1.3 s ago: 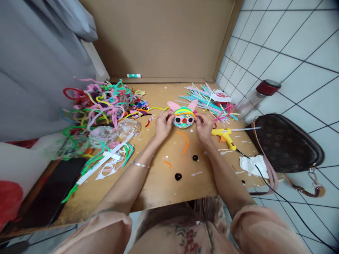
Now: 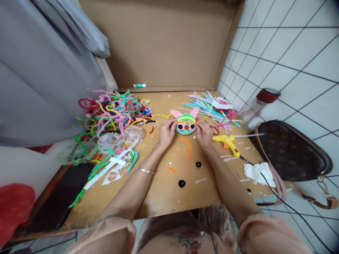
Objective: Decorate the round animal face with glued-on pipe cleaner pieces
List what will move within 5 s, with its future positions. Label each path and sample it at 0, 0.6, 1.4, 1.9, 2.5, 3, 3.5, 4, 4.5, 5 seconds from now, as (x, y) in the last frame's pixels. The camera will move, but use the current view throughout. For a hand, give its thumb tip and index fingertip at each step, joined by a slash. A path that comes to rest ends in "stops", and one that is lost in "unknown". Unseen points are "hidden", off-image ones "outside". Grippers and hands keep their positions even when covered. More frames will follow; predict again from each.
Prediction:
right hand: (197, 126)/(193, 125) (197, 126)/(193, 124) (198, 128)/(192, 123) (198, 128)/(191, 122) (197, 127)/(192, 121) (197, 127)/(192, 121) (197, 127)/(192, 121) (198, 128)/(194, 119) (198, 128)/(198, 117) (198, 128)/(193, 124)

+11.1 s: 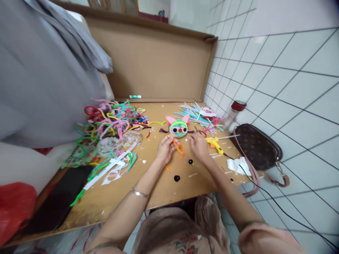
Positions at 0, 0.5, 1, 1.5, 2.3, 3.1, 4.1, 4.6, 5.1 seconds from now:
orange pipe cleaner piece: (177, 147) (180, 143) (180, 143) (181, 142) (185, 145) (178, 141) (170, 140) (173, 140) (161, 136)
red-handled scissors: (201, 133) (197, 133) (202, 133) (190, 150) (192, 151) (201, 131) (203, 130) stops
left hand: (177, 135)/(176, 138) (178, 137)/(178, 141) (180, 137)/(180, 140) (182, 139)/(183, 143) (184, 145)/(185, 148) (179, 136)/(180, 138) (159, 130)/(160, 134) (172, 134)/(171, 142) (153, 129)/(152, 140)
right hand: (191, 137)/(188, 138) (199, 132)/(199, 131) (198, 131)/(198, 129) (183, 153)/(184, 147) (185, 150)/(187, 152) (200, 127)/(200, 126) (172, 143)/(169, 147) (173, 142)/(171, 147) unknown

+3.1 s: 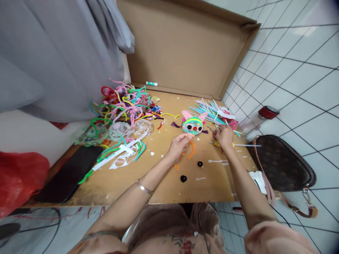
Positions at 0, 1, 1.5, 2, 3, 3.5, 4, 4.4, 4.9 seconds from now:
orange pipe cleaner piece: (191, 140) (182, 138) (185, 138) (174, 131) (186, 135) (186, 133) (190, 134) (189, 133) (196, 122)
left hand: (194, 136)/(194, 138) (172, 125)/(172, 128) (186, 132)/(183, 140) (166, 122)/(163, 134) (180, 131)/(176, 128) (181, 132)/(179, 132) (181, 133)/(181, 134) (181, 133)/(183, 133) (185, 124)/(187, 124)
right hand: (216, 129)/(215, 127) (184, 141)/(180, 145) (185, 140)/(182, 145) unknown

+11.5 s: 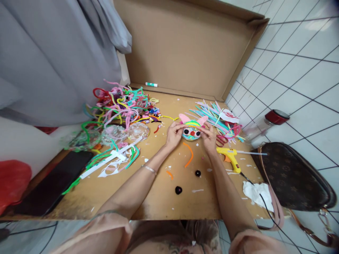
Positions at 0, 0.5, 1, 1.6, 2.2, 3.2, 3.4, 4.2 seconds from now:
left hand: (184, 127)/(188, 128) (181, 126)/(183, 121) (183, 127)/(182, 121) (182, 126)/(183, 125) (181, 128)/(185, 126) (182, 127)/(183, 127) (182, 128)/(184, 128) (183, 130)/(185, 130)

